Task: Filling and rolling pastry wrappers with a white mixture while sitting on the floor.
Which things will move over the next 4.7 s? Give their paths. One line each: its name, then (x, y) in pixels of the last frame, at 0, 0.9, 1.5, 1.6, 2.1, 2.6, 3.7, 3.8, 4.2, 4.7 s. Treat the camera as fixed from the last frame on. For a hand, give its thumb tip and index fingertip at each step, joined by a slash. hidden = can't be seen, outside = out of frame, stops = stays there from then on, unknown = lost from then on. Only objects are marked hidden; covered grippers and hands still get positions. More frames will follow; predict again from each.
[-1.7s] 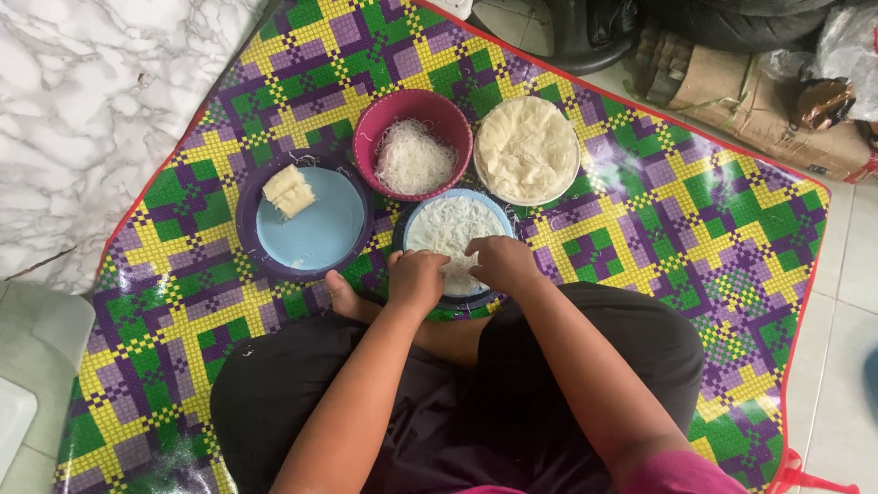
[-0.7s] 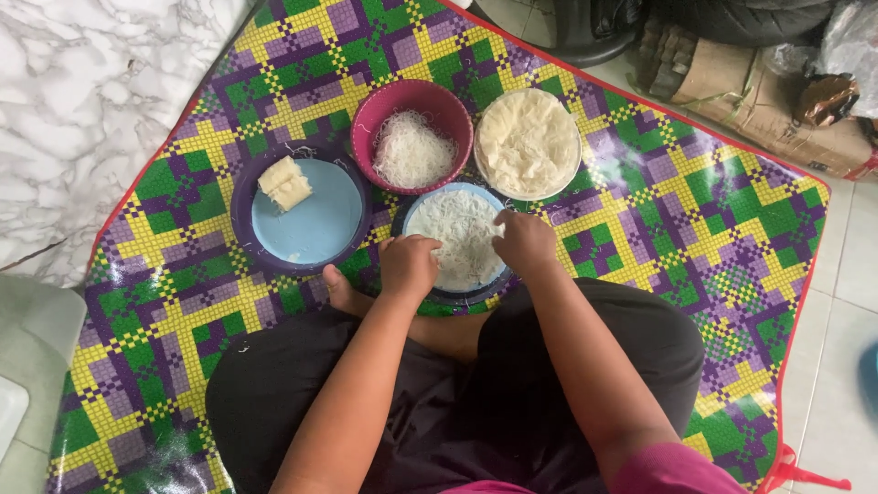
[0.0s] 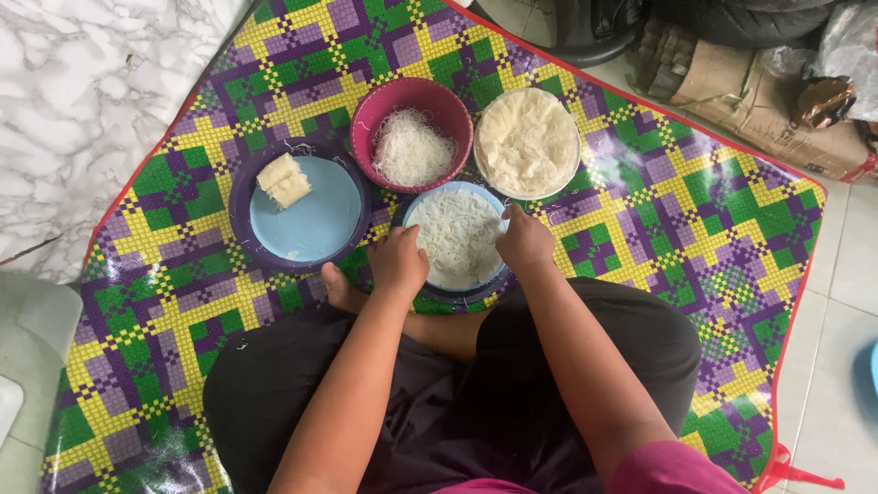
pinch of white shredded filling: hidden hidden hidden hidden hidden (410, 188) (407, 138) (406, 133) (405, 133) (401, 142)
left hand: (420, 250)/(415, 230) (420, 250)/(415, 232) (419, 251)/(416, 236) (418, 244)/(413, 233) (386, 182)/(383, 169) (399, 187)/(398, 179) (405, 134)/(407, 131) (404, 133)/(405, 128) (394, 137)/(392, 131) (382, 146)/(384, 141)
right hand: (505, 236)/(507, 219) (505, 235)/(506, 220) (499, 231)/(501, 213) (489, 229)/(488, 214) (434, 176)/(426, 167) (418, 183)/(415, 174) (402, 158)/(414, 143) (402, 156)/(413, 143) (424, 141)/(420, 139) (429, 144)/(426, 143)

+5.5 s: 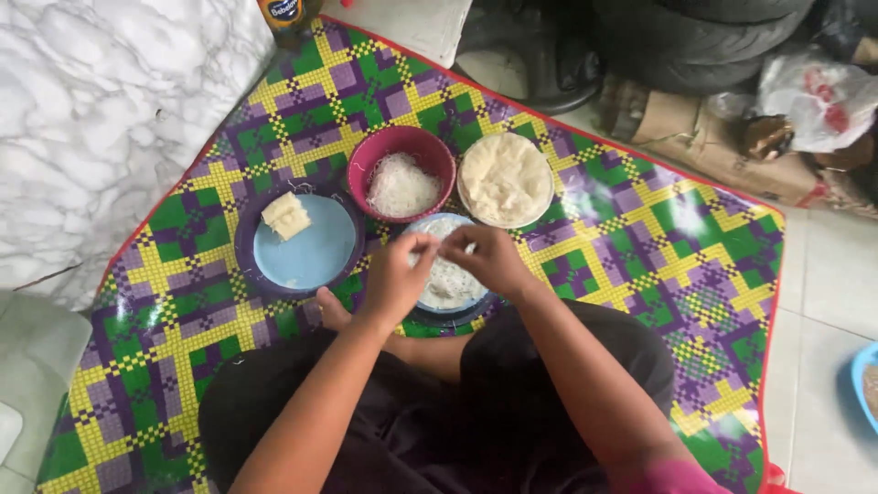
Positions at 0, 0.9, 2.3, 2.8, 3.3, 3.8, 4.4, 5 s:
pinch of white shredded filling: (438, 246) (441, 275) (444, 286) (443, 284) hidden hidden hidden hidden
left hand: (435, 248)/(438, 244) (441, 277)/(444, 271) (431, 300)/(434, 283) (433, 295)/(433, 277) (435, 292)/(435, 279) (441, 288)/(439, 274) (441, 285)/(437, 272) (401, 240)/(399, 235)
right hand: (442, 255)/(444, 249) (448, 283)/(450, 275) (459, 291)/(458, 275) (455, 298)/(453, 268) (457, 290)/(452, 272) (453, 271)/(455, 268) (456, 279)/(453, 274) (443, 239)/(438, 230)

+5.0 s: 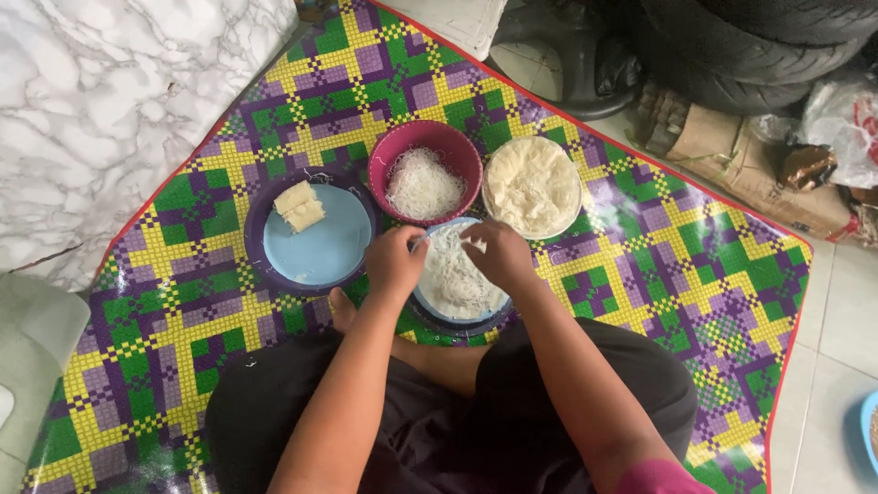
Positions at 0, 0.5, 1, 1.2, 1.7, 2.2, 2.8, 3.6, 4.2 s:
pinch of white shredded filling: hidden hidden hidden hidden (428, 199) (431, 162) (500, 267) (464, 278) (466, 280)
left hand: (424, 245)/(421, 239) (422, 213)/(420, 202) (410, 216)/(414, 215) (413, 216)/(416, 213) (420, 199)/(423, 200) (428, 166)/(430, 162) (502, 272)/(498, 267) (450, 282)/(456, 272) (454, 286)/(456, 273)
right hand: (469, 246)/(464, 237) (441, 213)/(438, 205) (430, 210)/(431, 208) (432, 211)/(433, 212) (438, 199)/(434, 194) (443, 160)/(434, 153) (516, 275)/(514, 268) (480, 280)/(473, 270) (480, 289)/(479, 272)

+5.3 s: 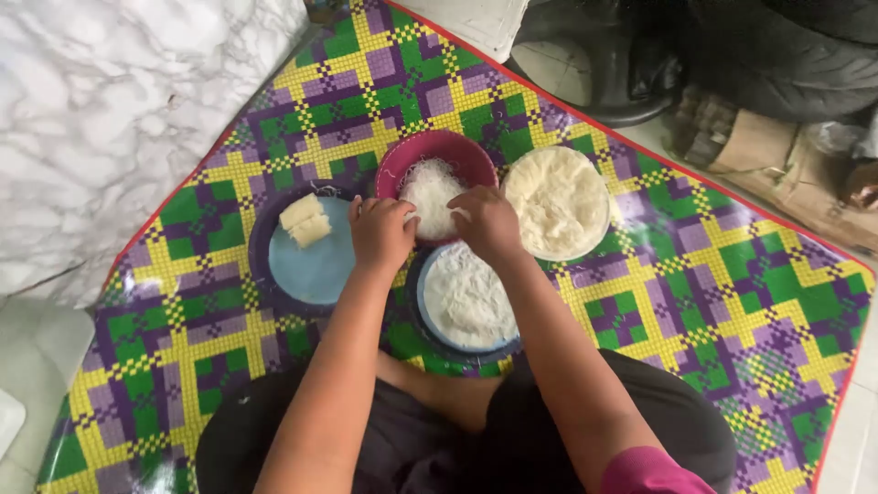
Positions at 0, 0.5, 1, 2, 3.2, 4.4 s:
pinch of white shredded filling: hidden (425, 220) (428, 214) (433, 230) (488, 250) (481, 304)
left hand: (411, 219)/(410, 214) (415, 226)/(415, 225) (414, 214)/(412, 213) (426, 234)/(427, 227) (492, 261)/(485, 238) (464, 310)/(470, 295)
right hand: (457, 218)/(450, 208) (446, 223)/(442, 218) (447, 210)/(445, 206) (450, 220)/(455, 223) (491, 259)/(493, 243) (503, 313)/(490, 298)

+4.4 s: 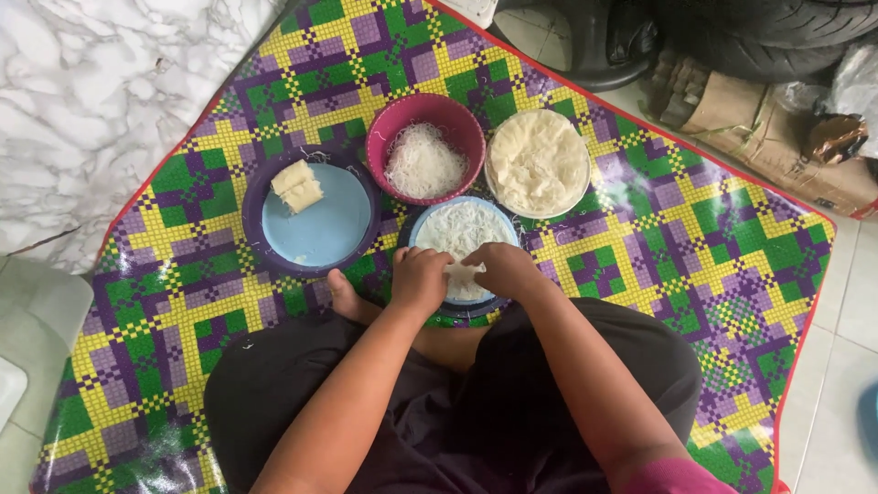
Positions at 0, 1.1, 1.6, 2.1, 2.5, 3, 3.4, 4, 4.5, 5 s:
left hand: (445, 277)/(451, 263) (436, 272)/(442, 259) (429, 261)/(421, 234) (443, 266)/(441, 239) (446, 266)/(443, 239) (454, 268)/(453, 245) (480, 292)/(487, 274) (471, 285)/(472, 272) (458, 278)/(461, 269) (450, 274)/(453, 266)
right hand: (481, 276)/(469, 263) (479, 265)/(467, 255) (515, 247)/(512, 232) (511, 251)/(512, 237) (506, 249)/(515, 228) (503, 244)/(506, 220) (487, 246)/(487, 217) (506, 211)/(498, 206) (500, 254)/(487, 225) (473, 270)/(473, 221)

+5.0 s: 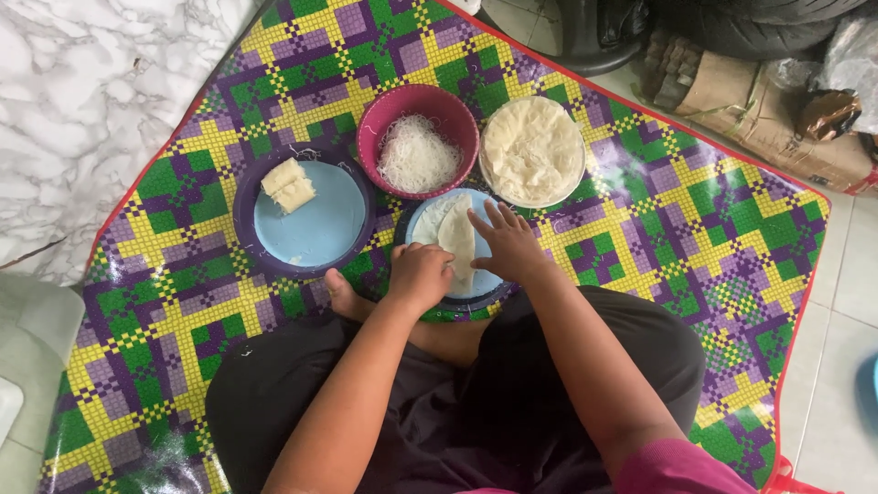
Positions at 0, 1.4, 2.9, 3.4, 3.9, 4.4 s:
left hand: (449, 269)/(452, 261) (457, 277)/(461, 254) (426, 259)/(418, 238) (431, 256)/(424, 239) (433, 257)/(429, 240) (438, 253)/(439, 240)
right hand: (473, 265)/(470, 214) (476, 267)/(478, 218) (477, 264)/(470, 222) (476, 268)/(471, 226) (477, 268)/(466, 240) (475, 280)/(459, 251)

